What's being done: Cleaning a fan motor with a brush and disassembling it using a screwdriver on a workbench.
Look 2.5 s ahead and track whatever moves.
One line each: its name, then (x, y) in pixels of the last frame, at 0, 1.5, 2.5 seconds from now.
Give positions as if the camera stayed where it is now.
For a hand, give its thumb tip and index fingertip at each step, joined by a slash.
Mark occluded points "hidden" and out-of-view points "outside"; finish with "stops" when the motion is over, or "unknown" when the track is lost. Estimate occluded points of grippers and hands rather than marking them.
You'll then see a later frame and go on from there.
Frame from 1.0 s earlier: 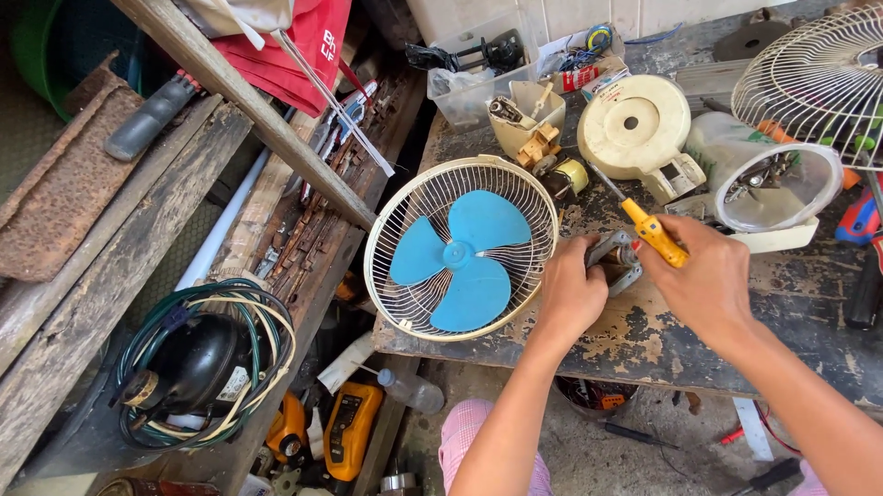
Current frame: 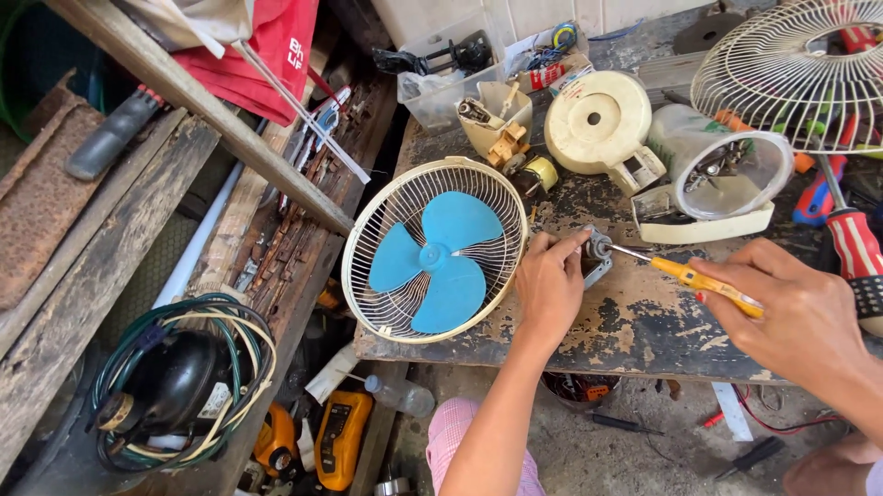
yellow-handled screwdriver: (694, 278) (694, 254) (695, 240)
left hand: (573, 257)/(584, 229) (588, 249)/(590, 224) (573, 254)/(582, 228)
right hand: (710, 287)/(695, 259) (708, 258)/(713, 234) (742, 259)/(755, 219)

